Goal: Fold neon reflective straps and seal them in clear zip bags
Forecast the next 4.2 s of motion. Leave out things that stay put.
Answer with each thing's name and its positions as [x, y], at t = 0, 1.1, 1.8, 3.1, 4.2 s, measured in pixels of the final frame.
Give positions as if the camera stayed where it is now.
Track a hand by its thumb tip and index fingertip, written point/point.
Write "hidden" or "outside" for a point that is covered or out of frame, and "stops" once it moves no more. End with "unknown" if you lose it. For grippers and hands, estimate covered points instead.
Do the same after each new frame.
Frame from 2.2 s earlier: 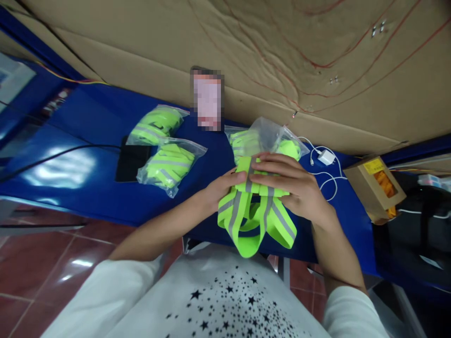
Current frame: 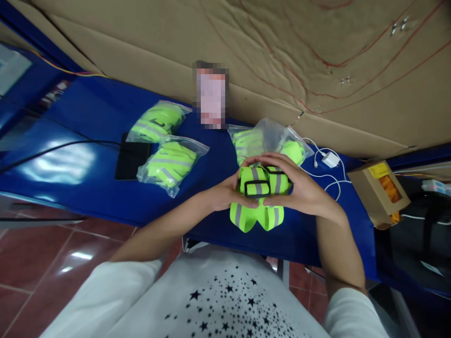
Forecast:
neon reflective strap: [259, 192] [252, 175] [257, 183] [285, 229] [279, 218]
clear zip bag: [268, 137] [268, 137] [268, 137] [255, 182] [224, 203]
left hand: [260, 207]/[266, 166] [235, 159]/[265, 166] [253, 198]/[265, 172] [259, 212]/[254, 215] [256, 230]/[263, 196]
right hand: [264, 198]/[263, 158] [268, 185]/[246, 182] [254, 197]/[276, 154] [287, 228]/[292, 211] [276, 220]/[280, 201]

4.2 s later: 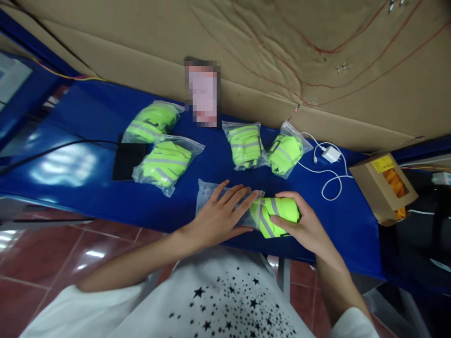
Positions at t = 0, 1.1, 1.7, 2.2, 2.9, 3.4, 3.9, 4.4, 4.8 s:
neon reflective strap: [275, 216] [266, 195] [247, 233] [250, 222] [249, 234] [241, 247] [243, 240] [240, 234] [240, 220]
clear zip bag: [220, 202] [216, 192] [216, 208] [213, 203] [213, 204] [224, 206] [222, 208] [218, 205] [215, 209]
left hand: [252, 228]/[258, 194] [261, 218]/[253, 176] [250, 226]/[262, 207] [254, 215]/[260, 200] [251, 226]/[263, 202] [243, 234]/[261, 212] [249, 238]/[263, 213] [248, 225]/[263, 211] [257, 224]/[259, 202]
right hand: [272, 218]/[276, 199] [257, 201]/[268, 178] [260, 240]/[245, 241] [259, 224]/[246, 211] [257, 231]/[247, 222] [251, 254]/[240, 258] [260, 241]/[244, 237] [258, 238]/[247, 231] [266, 222]/[253, 213]

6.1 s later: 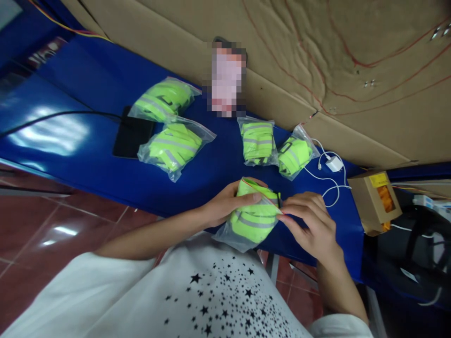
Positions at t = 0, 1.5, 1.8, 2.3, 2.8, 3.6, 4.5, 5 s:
neon reflective strap: [254, 212] [245, 204] [246, 197] [245, 195] [245, 199] [244, 198] [240, 207] [241, 209]
clear zip bag: [248, 218] [246, 202] [247, 194] [246, 193] [246, 196] [245, 196] [240, 207] [240, 208]
left hand: [263, 198]/[265, 188] [266, 179]/[268, 188] [262, 167]/[265, 177] [252, 159]/[257, 169] [255, 165]/[258, 172] [255, 169]/[258, 170] [258, 179]/[256, 180] [258, 180]/[256, 181]
right hand: [279, 217]/[282, 214] [276, 200]/[277, 198] [278, 189]/[282, 186] [276, 183]/[278, 190] [276, 182]/[276, 185] [275, 185]/[274, 182] [267, 184]/[267, 188] [265, 185]/[263, 187]

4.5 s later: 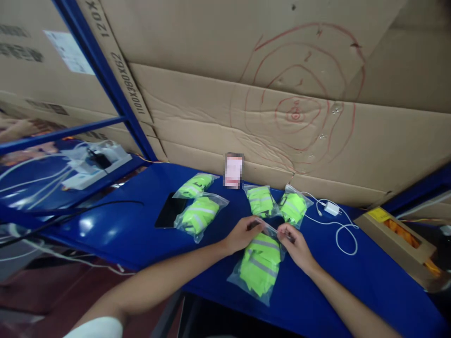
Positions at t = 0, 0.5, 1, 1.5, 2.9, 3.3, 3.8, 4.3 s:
neon reflective strap: [259, 263] [260, 266] [261, 264] [259, 267] [262, 274] [264, 273] [269, 252] [267, 224]
clear zip bag: [259, 263] [259, 265] [260, 264] [258, 266] [260, 272] [263, 272] [269, 252] [267, 222]
left hand: [268, 225]/[268, 229] [268, 226]/[268, 231] [265, 222]/[264, 233] [269, 226]/[266, 229] [272, 236]/[268, 236] [271, 233]/[267, 236] [273, 249]/[273, 218] [264, 223]/[254, 199]
right hand: [278, 231]/[280, 238] [276, 232]/[276, 238] [274, 232]/[273, 236] [276, 233]/[275, 237] [274, 237]/[274, 240] [272, 238]/[272, 240] [286, 223]/[280, 225] [280, 236]/[274, 218]

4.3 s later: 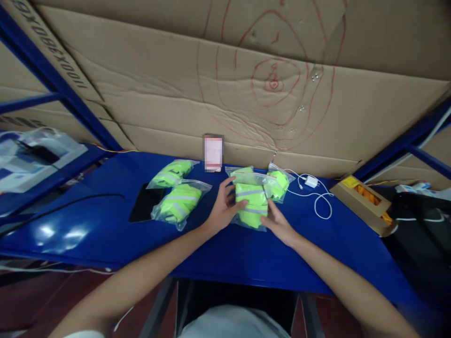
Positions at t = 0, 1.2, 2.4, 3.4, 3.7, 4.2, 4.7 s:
neon reflective strap: [251, 203] [277, 182] [277, 181] [284, 182] [286, 183] hidden hidden
clear zip bag: [251, 201] [279, 179] [278, 178] [286, 179] [288, 181] hidden hidden
bagged neon strap: [180, 203] [187, 196] [257, 174] stops
bagged neon strap: [171, 175] [171, 175] [175, 167] [275, 165] [274, 166] [264, 173] [267, 175]
left hand: [248, 202]/[236, 180] [192, 204]/[188, 187] [177, 172]/[162, 170] [279, 175]/[282, 142] [277, 183]/[281, 152] [276, 189]/[282, 173] [277, 188]/[282, 172]
right hand: [264, 212]/[258, 197] [286, 187]/[283, 181] [292, 182]/[291, 175] [277, 196]/[291, 177] [260, 214]/[268, 194] [277, 192]/[282, 175] [271, 195]/[280, 177]

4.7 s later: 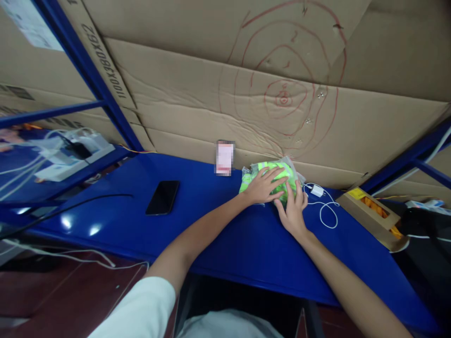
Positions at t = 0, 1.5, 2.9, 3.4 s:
bagged neon strap: [273, 180] [251, 219] [253, 214] [254, 206]
left hand: [283, 193]/[288, 179] [245, 207]/[252, 197] [241, 212]/[251, 208] [244, 206]/[248, 202]
right hand: [277, 200]/[286, 182] [256, 232]/[253, 213] [257, 234]/[254, 215] [262, 223]/[265, 212]

